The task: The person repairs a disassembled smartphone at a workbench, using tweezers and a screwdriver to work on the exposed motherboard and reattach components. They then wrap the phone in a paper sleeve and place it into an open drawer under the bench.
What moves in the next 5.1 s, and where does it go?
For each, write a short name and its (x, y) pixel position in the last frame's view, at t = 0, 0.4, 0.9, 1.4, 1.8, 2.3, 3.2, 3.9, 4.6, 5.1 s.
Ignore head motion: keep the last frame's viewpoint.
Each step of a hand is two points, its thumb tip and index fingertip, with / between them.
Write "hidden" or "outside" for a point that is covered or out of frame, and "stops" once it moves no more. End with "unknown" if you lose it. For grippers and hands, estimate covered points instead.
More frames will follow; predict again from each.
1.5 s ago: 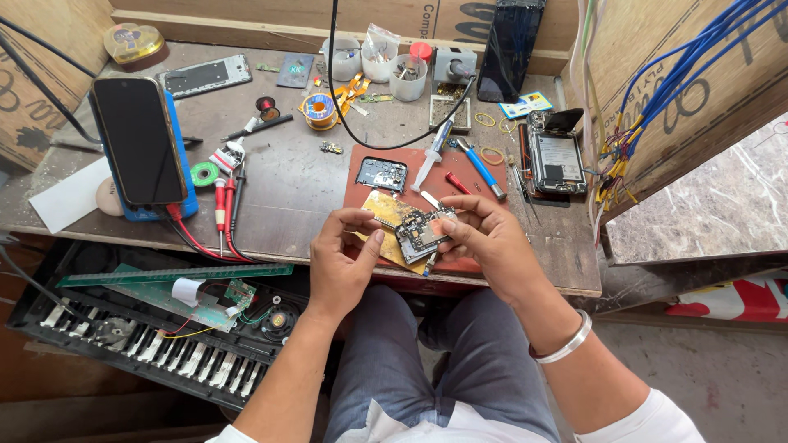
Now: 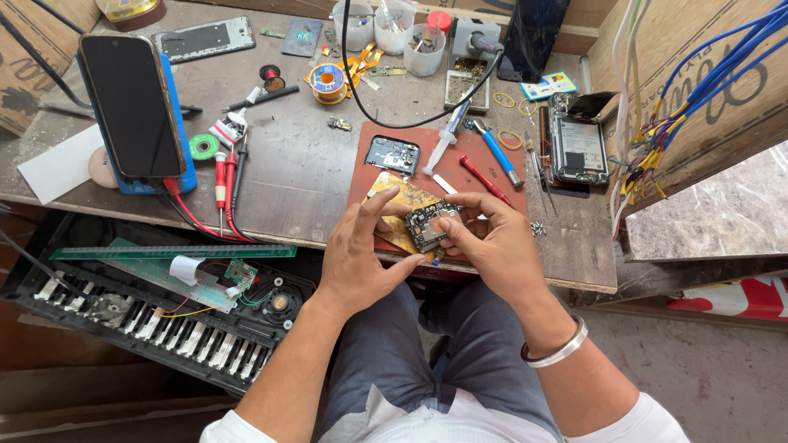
phone motherboard with copper patch: (431, 225) (434, 224) (435, 224) (437, 224) (439, 221) (452, 201) (449, 207) stops
black and grey phone frame piece: (432, 231) (435, 229) (436, 229) (438, 228) (440, 225) (452, 202) (449, 207) stops
left hand: (420, 261)/(395, 186) (417, 257)/(396, 186) (418, 258)/(397, 188) (418, 258)/(397, 190) (418, 254)/(392, 192) (424, 226)/(406, 166) (423, 210)/(426, 195) (421, 212)/(420, 207) (421, 213)/(423, 197) (420, 208)/(423, 199)
right hand: (442, 224)/(444, 203) (446, 224)/(449, 205) (445, 223)/(455, 202) (445, 225)/(456, 198) (449, 225)/(463, 189) (467, 208)/(491, 179) (464, 217)/(483, 192) stops

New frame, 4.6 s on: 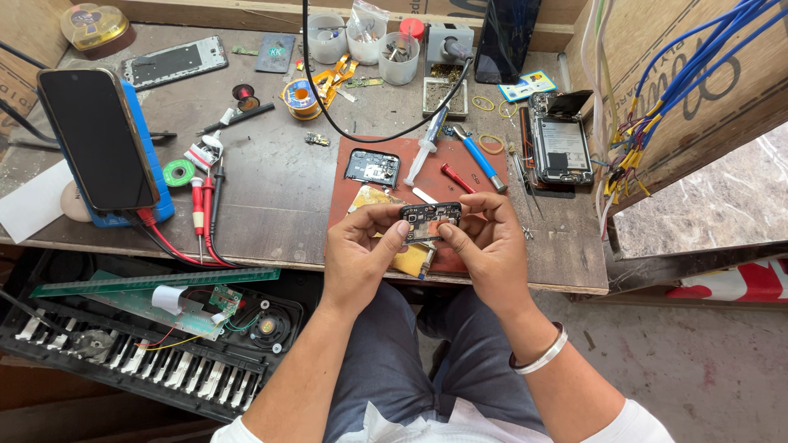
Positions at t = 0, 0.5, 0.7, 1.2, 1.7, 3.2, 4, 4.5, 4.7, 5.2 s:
phone motherboard with copper patch: (430, 220) (427, 220) (428, 218) (422, 214) (424, 217) (423, 218) (424, 214) (423, 204) (423, 204) (431, 208)
black and grey phone frame piece: (430, 220) (427, 220) (428, 218) (422, 214) (424, 217) (423, 218) (424, 214) (423, 202) (423, 202) (430, 204)

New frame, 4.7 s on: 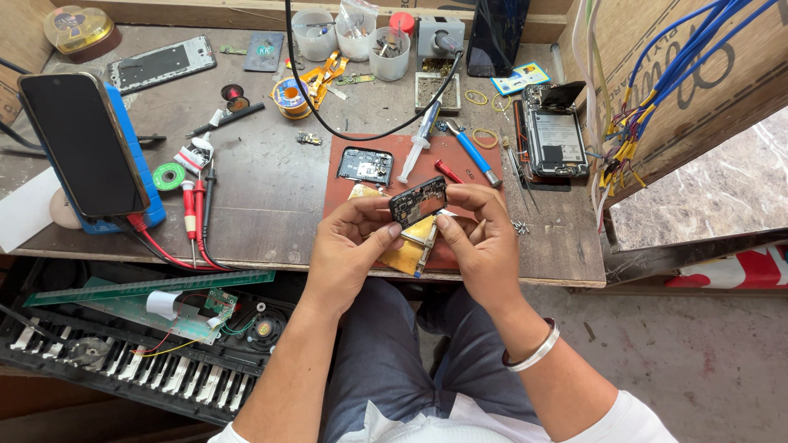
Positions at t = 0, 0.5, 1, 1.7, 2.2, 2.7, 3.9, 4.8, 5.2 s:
phone motherboard with copper patch: (417, 201) (425, 204) (429, 209) (430, 213) (432, 218) (431, 218) (421, 222) (312, 150) (325, 168)
black and grey phone frame piece: (417, 198) (424, 201) (428, 205) (430, 209) (432, 214) (431, 215) (421, 220) (312, 150) (325, 168)
left hand: (395, 228)/(393, 205) (401, 235)/(403, 209) (404, 234)/(405, 211) (403, 235)/(404, 210) (405, 238)/(408, 209) (410, 240)/(412, 210) (409, 241)/(403, 214) (311, 167)/(297, 129) (324, 180)/(314, 144)
right hand: (442, 220)/(451, 193) (442, 221)/(448, 194) (445, 221)/(457, 203) (440, 224)/(456, 214) (437, 227)/(457, 214) (434, 226)/(455, 213) (441, 224)/(443, 203) (446, 212)/(441, 204) (385, 177)/(386, 156)

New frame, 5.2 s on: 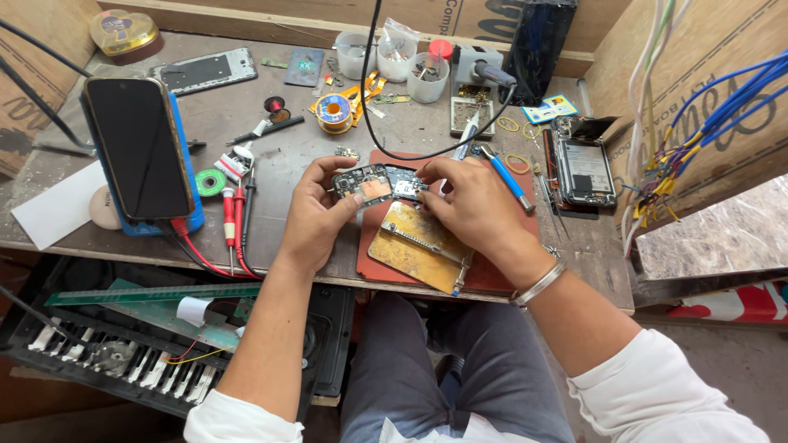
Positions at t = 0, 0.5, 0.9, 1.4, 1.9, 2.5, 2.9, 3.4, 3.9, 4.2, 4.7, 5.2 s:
phone motherboard with copper patch: (363, 186) (366, 188) (366, 185) (432, 197) (443, 213) (443, 215) (442, 216) (443, 217) (448, 221) (444, 221) (443, 223) (377, 215)
black and grey phone frame piece: (363, 186) (366, 188) (366, 185) (432, 197) (443, 213) (443, 215) (442, 216) (443, 217) (449, 221) (444, 221) (443, 223) (377, 215)
left hand: (362, 197)/(354, 162) (365, 200)/(358, 165) (363, 200)/(354, 164) (427, 215)/(408, 175) (433, 225)/(421, 188) (437, 228)/(426, 191) (438, 228)/(428, 189) (438, 231)/(428, 191) (437, 230)/(429, 191) (438, 231)/(428, 192) (431, 232)/(416, 198) (358, 223)/(340, 183)
right hand: (422, 197)/(424, 177) (424, 186)/(424, 170) (459, 204)/(465, 184) (493, 216)/(507, 202) (492, 220)/(507, 206) (469, 217)/(488, 186) (465, 210)/(472, 186) (459, 212)/(468, 175) (465, 205)/(464, 174) (456, 215)/(457, 182) (458, 213)/(470, 183) (440, 186)/(446, 187)

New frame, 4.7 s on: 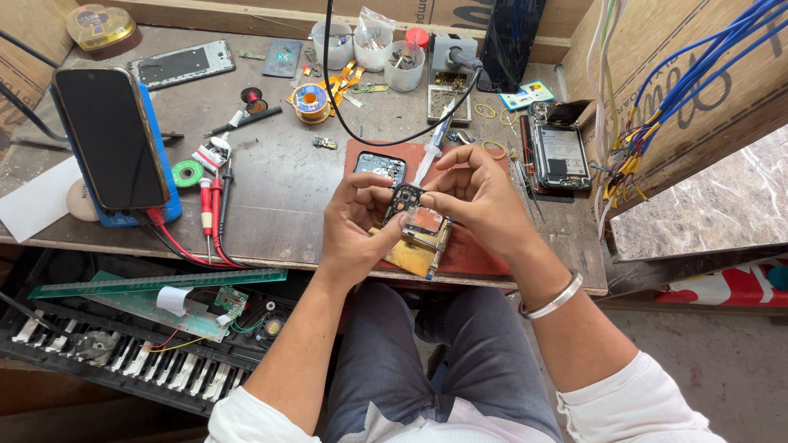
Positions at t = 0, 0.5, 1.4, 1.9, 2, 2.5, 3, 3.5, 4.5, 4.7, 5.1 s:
phone motherboard with copper patch: (416, 208) (350, 201) (366, 192) (371, 188) (377, 184) (404, 185) stops
black and grey phone frame piece: (416, 208) (350, 201) (366, 192) (371, 188) (377, 184) (404, 185) stops
left hand: (405, 216)/(389, 183) (333, 209)/(313, 169) (352, 199)/(328, 169) (360, 194)/(335, 168) (367, 193)/(342, 167) (391, 195)/(375, 165) (404, 202)/(400, 163) (389, 200)/(397, 163) (384, 195)/(393, 166) (383, 194)/(394, 168) (386, 195)/(388, 164)
right hand: (431, 198)/(443, 168) (414, 172)/(421, 173) (394, 165)/(390, 155) (398, 172)/(391, 152) (394, 176)/(399, 143) (458, 176)/(491, 147) (410, 202)/(431, 164) (406, 199)/(428, 187) (399, 204)/(413, 200) stops

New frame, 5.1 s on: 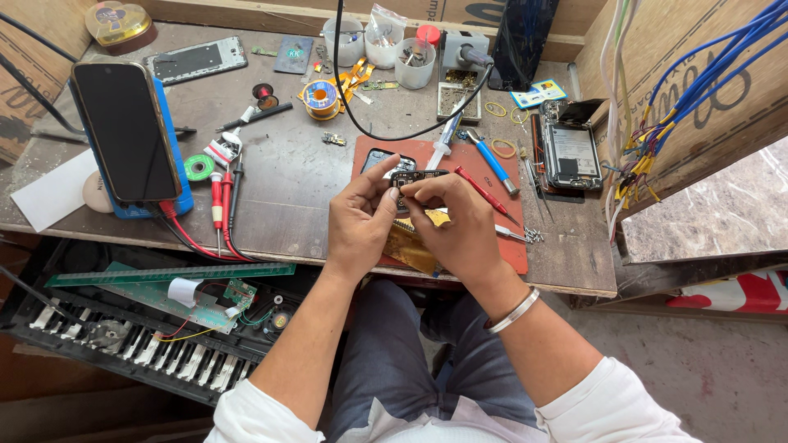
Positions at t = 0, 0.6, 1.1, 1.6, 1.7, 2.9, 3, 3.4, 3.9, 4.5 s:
phone motherboard with copper patch: (412, 185) (378, 162) (371, 163) (372, 162) (372, 162) (402, 160) stops
black and grey phone frame piece: (412, 185) (378, 162) (371, 163) (372, 162) (372, 162) (402, 160) stops
left hand: (395, 191)/(398, 160) (354, 173)/(347, 149) (342, 174)/(337, 148) (344, 173)/(340, 148) (344, 173)/(339, 148) (383, 188)/(376, 146) stops
right hand: (407, 202)/(424, 191) (441, 165)/(451, 157) (413, 186)/(395, 150) (414, 175)/(408, 157) (411, 177)/(410, 161) (402, 191)/(403, 172) (399, 187)/(408, 176) (405, 188)/(409, 181) (398, 195)/(406, 182) (400, 195)/(405, 183)

